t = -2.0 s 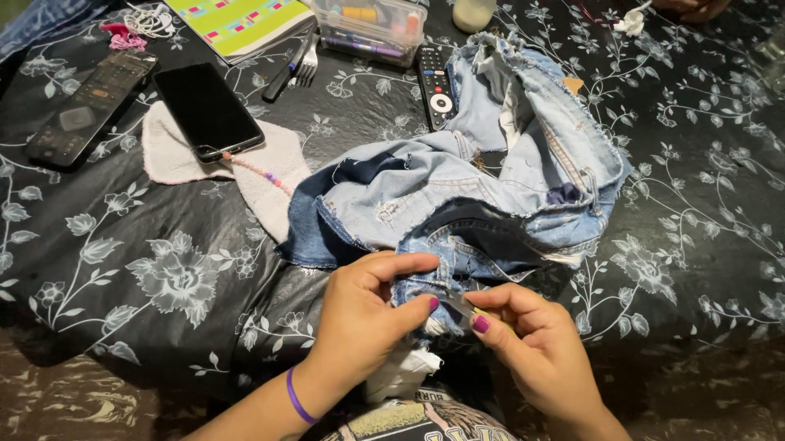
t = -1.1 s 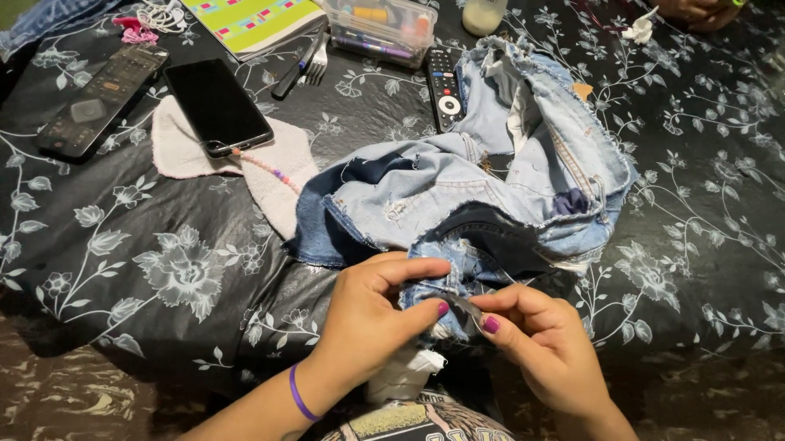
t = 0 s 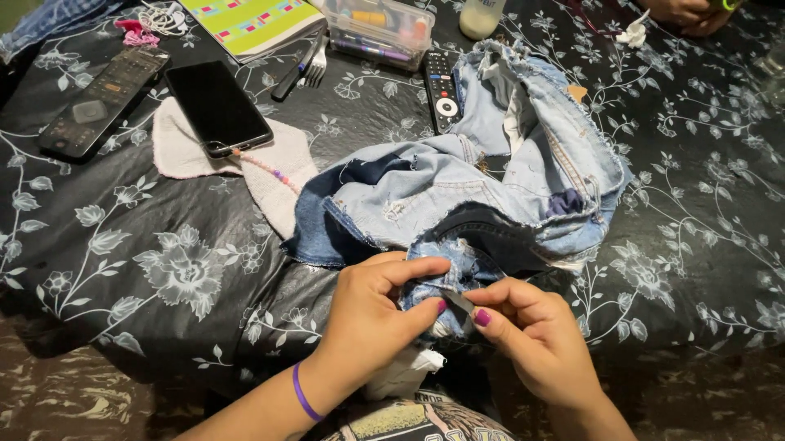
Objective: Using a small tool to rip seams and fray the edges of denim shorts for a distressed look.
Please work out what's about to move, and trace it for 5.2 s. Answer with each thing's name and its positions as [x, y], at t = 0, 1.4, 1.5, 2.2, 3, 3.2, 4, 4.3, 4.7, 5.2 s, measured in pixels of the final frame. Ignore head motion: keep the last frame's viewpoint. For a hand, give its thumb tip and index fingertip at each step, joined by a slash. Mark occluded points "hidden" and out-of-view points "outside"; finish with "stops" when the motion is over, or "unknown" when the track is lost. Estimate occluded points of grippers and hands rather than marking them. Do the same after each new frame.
yellow-handled thread snips: [467, 305] [482, 325] [486, 321] [478, 319] [478, 319] [480, 320] [475, 314] [482, 319] [473, 328] [467, 322]
left hand: [435, 300]/[448, 266] [449, 312]/[455, 276] [451, 313]/[457, 279] [449, 305]/[454, 272] [448, 303]/[451, 264] [449, 304]/[453, 264] [451, 308]/[453, 269] [444, 308]/[414, 274] [443, 311]/[418, 340] [442, 310]/[403, 337]
right hand: [477, 313]/[463, 302] [494, 332]/[479, 324] [497, 321]/[483, 317] [488, 330]/[476, 312] [487, 329]/[475, 317] [488, 330]/[476, 314] [485, 328]/[475, 314] [493, 330]/[479, 318] [482, 339]/[471, 321] [475, 332]/[464, 316]

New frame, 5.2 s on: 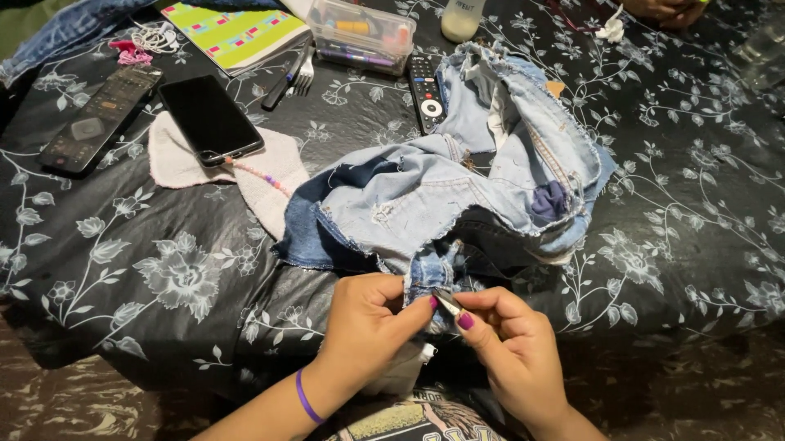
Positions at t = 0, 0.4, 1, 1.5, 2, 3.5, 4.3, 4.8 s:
left hand: [430, 298]/[393, 325] [430, 299]/[404, 324] [427, 298]/[374, 318] [426, 301]/[375, 317] [425, 298]/[374, 320] [426, 298]/[375, 320] [424, 303]/[381, 326] [424, 298]/[373, 317]
right hand: [463, 318]/[452, 303] [461, 315]/[451, 306] [463, 322]/[455, 304] [462, 315]/[451, 305] [470, 314]/[456, 306] [456, 322]/[455, 307] [452, 320]/[454, 315] [455, 324]/[460, 317]

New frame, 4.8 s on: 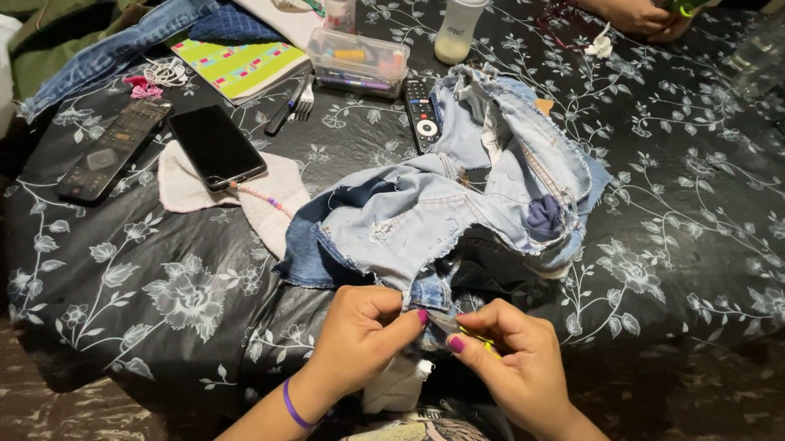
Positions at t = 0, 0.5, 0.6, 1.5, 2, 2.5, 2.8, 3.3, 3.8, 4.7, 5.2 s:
yellow-handled thread snips: [456, 330] [454, 329] [452, 329] [454, 329] [451, 326] [447, 327] [449, 326] [445, 328] [485, 314] [468, 336] [462, 330]
left hand: [422, 313]/[373, 333] [423, 321]/[380, 343] [426, 322]/[383, 344] [414, 321]/[371, 344] [417, 318]/[370, 342] [419, 319]/[368, 342] [422, 318]/[374, 346] [420, 325]/[374, 347] [399, 304]/[352, 323] [414, 310]/[411, 325] [419, 308]/[395, 332]
right hand: [453, 338]/[458, 332] [449, 338]/[455, 329] [447, 339]/[454, 329] [449, 338]/[458, 331] [446, 335]/[455, 326] [447, 334]/[452, 326] [447, 334]/[453, 325] [443, 337]/[452, 328] [492, 325]/[491, 316] [453, 334]/[456, 319] [438, 325]/[456, 317]

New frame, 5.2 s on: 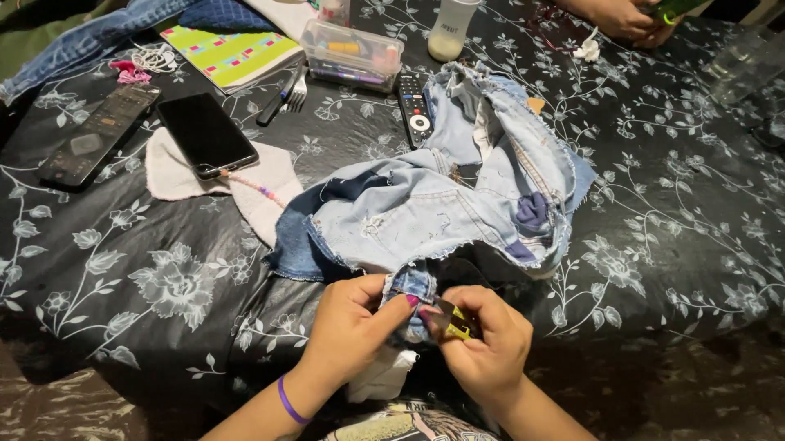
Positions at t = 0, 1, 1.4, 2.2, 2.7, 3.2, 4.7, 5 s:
light blue denim shorts: [449, 203] [447, 197] [443, 193] [451, 196] [454, 195] [459, 194] stops
yellow-handled thread snips: [453, 320] [471, 272] [464, 308] [443, 322] [438, 313] [445, 318] [437, 314] [446, 316]
left hand: [410, 299]/[387, 322] [400, 291]/[367, 311] [398, 290]/[362, 310] [407, 302]/[377, 323] stops
right hand: [429, 315]/[447, 307] [425, 268]/[466, 284] [452, 325]/[466, 299] [456, 327]/[443, 322] [448, 311]/[441, 325] [457, 316]/[444, 326] [445, 310]/[445, 320] [457, 310]/[450, 324]

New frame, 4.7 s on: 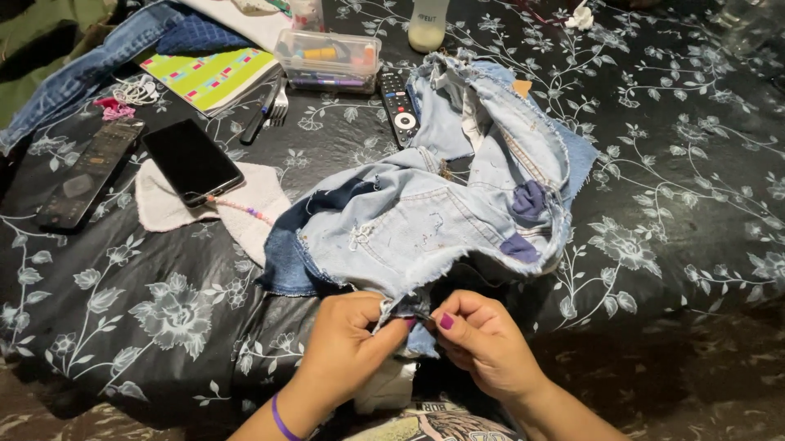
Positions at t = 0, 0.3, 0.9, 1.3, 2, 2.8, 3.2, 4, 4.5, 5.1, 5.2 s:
yellow-handled thread snips: [432, 321] [441, 322] [443, 324] [443, 324] [444, 323] [444, 328] [444, 328] [448, 326] [447, 327] [447, 322] [445, 330]
left hand: [406, 317]/[369, 341] [395, 314]/[365, 337] [391, 317]/[361, 340] [392, 319]/[357, 341] [390, 314]/[364, 335] [392, 309]/[364, 331] [400, 312]/[372, 333] [395, 311]/[368, 332] [395, 312]/[368, 333] [391, 312]/[368, 333] [389, 316]/[365, 337]
right hand: [440, 316]/[441, 326] [451, 315]/[446, 330] [453, 319]/[446, 332] [452, 321]/[449, 332] [455, 320]/[454, 337] [452, 320]/[440, 337] [447, 323]/[440, 338] [452, 320]/[446, 334] [455, 320]/[446, 336] [458, 322]/[456, 337] [455, 324]/[447, 339]

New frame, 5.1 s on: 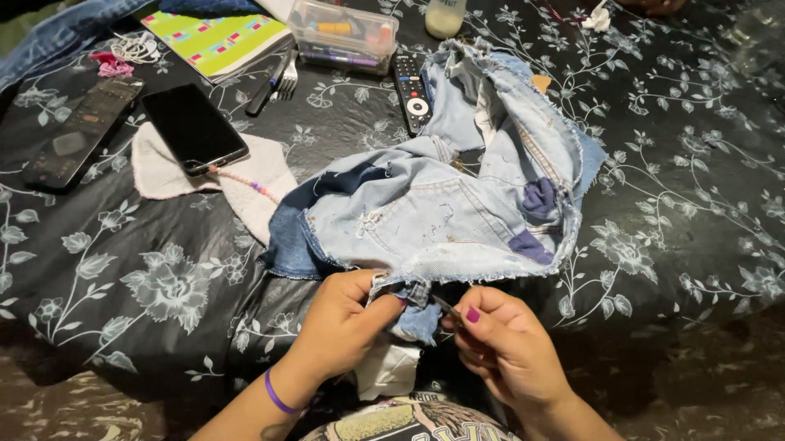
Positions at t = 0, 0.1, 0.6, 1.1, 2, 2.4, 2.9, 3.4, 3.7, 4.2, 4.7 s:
yellow-handled thread snips: [453, 312] [449, 320] [447, 323] [445, 323] [453, 345] [454, 343] [452, 340] [451, 340] [450, 340] [449, 338] [445, 337]
left hand: [398, 298]/[373, 318] [395, 302]/[370, 321] [391, 303]/[360, 320] [395, 308]/[360, 322] [411, 306]/[395, 331] [412, 306]/[384, 335] [415, 301]/[383, 332] [414, 302]/[384, 332] [414, 300]/[383, 332] [414, 304]/[387, 337] [414, 301]/[399, 341]
right hand: [465, 313]/[460, 327] [460, 315]/[450, 330] [459, 316]/[449, 329] [452, 315]/[444, 330] [466, 328]/[440, 349] [465, 328]/[441, 351] [468, 326]/[432, 346] [465, 326]/[430, 346] [464, 326]/[428, 345] [462, 324]/[428, 348] [457, 322]/[426, 341]

